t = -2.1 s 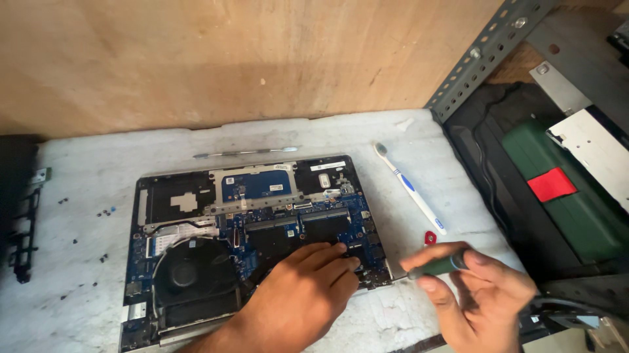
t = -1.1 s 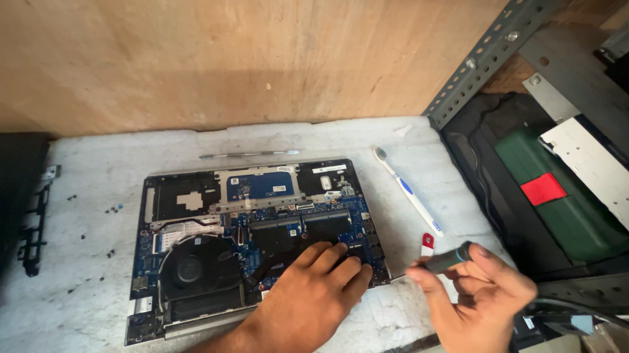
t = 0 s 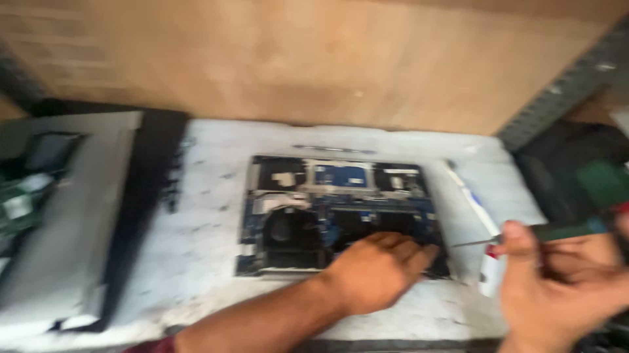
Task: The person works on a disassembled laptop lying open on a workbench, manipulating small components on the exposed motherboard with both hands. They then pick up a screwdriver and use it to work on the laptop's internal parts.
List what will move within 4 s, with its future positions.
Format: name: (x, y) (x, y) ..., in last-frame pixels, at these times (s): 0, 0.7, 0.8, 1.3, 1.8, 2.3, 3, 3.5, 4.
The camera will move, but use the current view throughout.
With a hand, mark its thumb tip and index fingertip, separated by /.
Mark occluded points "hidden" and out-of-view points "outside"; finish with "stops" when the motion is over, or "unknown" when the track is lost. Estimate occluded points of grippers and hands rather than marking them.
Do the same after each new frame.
green-handled precision screwdriver: (543, 233) (451, 176) (448, 178) (460, 168) (467, 167) (468, 168) (455, 185) (446, 187) (448, 190)
left hand: (413, 277)/(427, 253) (234, 164)/(236, 165) (209, 179)/(216, 179) (232, 181)/(235, 186) (240, 185)/(241, 189) (300, 171)/(293, 192) (356, 218)/(368, 218) (361, 220)/(368, 219) (362, 222)/(369, 221)
right hand: (520, 243)/(577, 243) (456, 174)/(457, 187) (453, 179)/(455, 192) (448, 175)/(450, 189) (453, 174)/(459, 184) (451, 175)/(498, 156) (447, 186)/(506, 164) (434, 193)/(495, 164) (436, 196)/(500, 170)

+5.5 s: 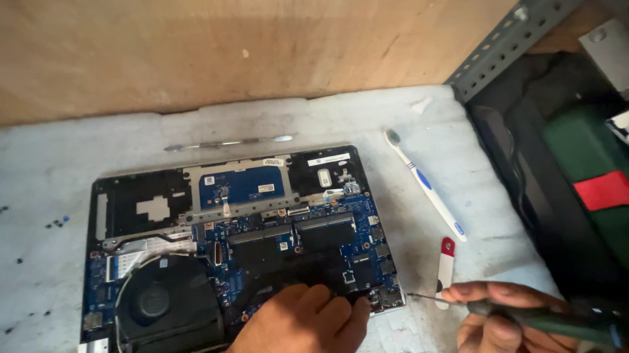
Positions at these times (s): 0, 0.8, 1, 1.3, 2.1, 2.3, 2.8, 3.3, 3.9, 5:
green-handled precision screwdriver: (521, 316) (486, 331) (507, 325) (515, 321) (522, 322) (518, 323) (503, 326) (497, 329) (512, 337) (450, 338)
tiny screw: (409, 294) (405, 307) (406, 297) (406, 295) (414, 290) (409, 294) (404, 297) (405, 302) (409, 310) hidden
left hand: (345, 334)/(358, 307) (358, 327)/(358, 313) (359, 325)/(360, 314) (358, 325)/(356, 312) (352, 326)/(358, 309) (350, 326)/(358, 310) (352, 326)/(357, 310) (351, 325)/(357, 308) (345, 330)/(356, 314) (350, 326)/(359, 312)
right hand: (495, 331)/(513, 269) (472, 342)/(465, 306) (513, 335)/(497, 302) (508, 317)/(477, 306) (503, 302)/(518, 297) (504, 302)/(463, 309) (489, 330)/(488, 299) (499, 348)/(468, 311) (511, 323)/(473, 315) (459, 346)/(435, 321)

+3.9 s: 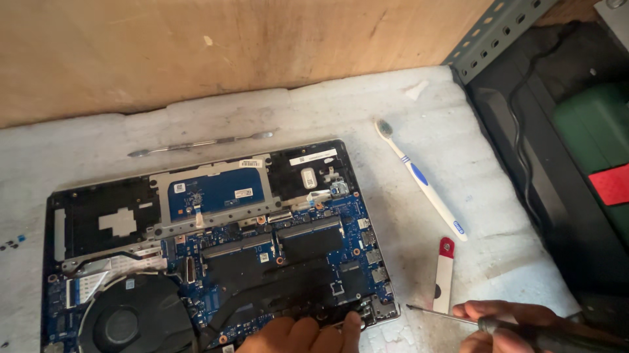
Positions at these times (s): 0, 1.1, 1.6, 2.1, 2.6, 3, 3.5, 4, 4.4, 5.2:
green-handled precision screwdriver: (516, 332) (451, 336) (446, 337) (445, 334) (463, 307) (460, 267) (455, 256) (456, 277) (441, 284) (436, 294)
left hand: (338, 337)/(349, 321) (343, 333)/(352, 319) (350, 333)/(352, 317) (350, 327)/(349, 320) (365, 320)/(353, 322) (381, 331)/(369, 309) outside/(364, 342) outside/(355, 338) (348, 265)/(364, 260) (342, 246)/(363, 246)
right hand: (515, 319)/(475, 310) (461, 344)/(436, 317) outside/(460, 316) (460, 343)/(443, 308) (442, 301)/(444, 269) (433, 266)/(435, 242) (443, 257)/(441, 243) (430, 287)/(520, 257) (417, 293)/(498, 267) (407, 299)/(500, 279)

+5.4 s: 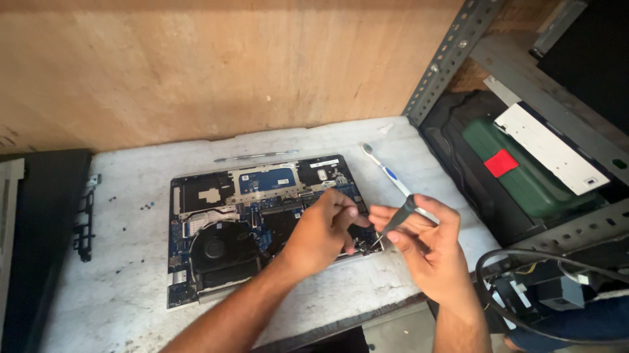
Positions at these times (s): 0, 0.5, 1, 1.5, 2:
green-handled precision screwdriver: (398, 218) (406, 221) (402, 228) (415, 237) (425, 233)
left hand: (351, 211)/(351, 215) (362, 257)/(359, 254) (358, 240)/(365, 232) (361, 239)/(358, 235) (355, 234)/(354, 229)
right hand: (390, 241)/(414, 205) (393, 231)/(436, 199) (389, 237)/(428, 214) (394, 242)/(449, 226) (407, 234)/(472, 230)

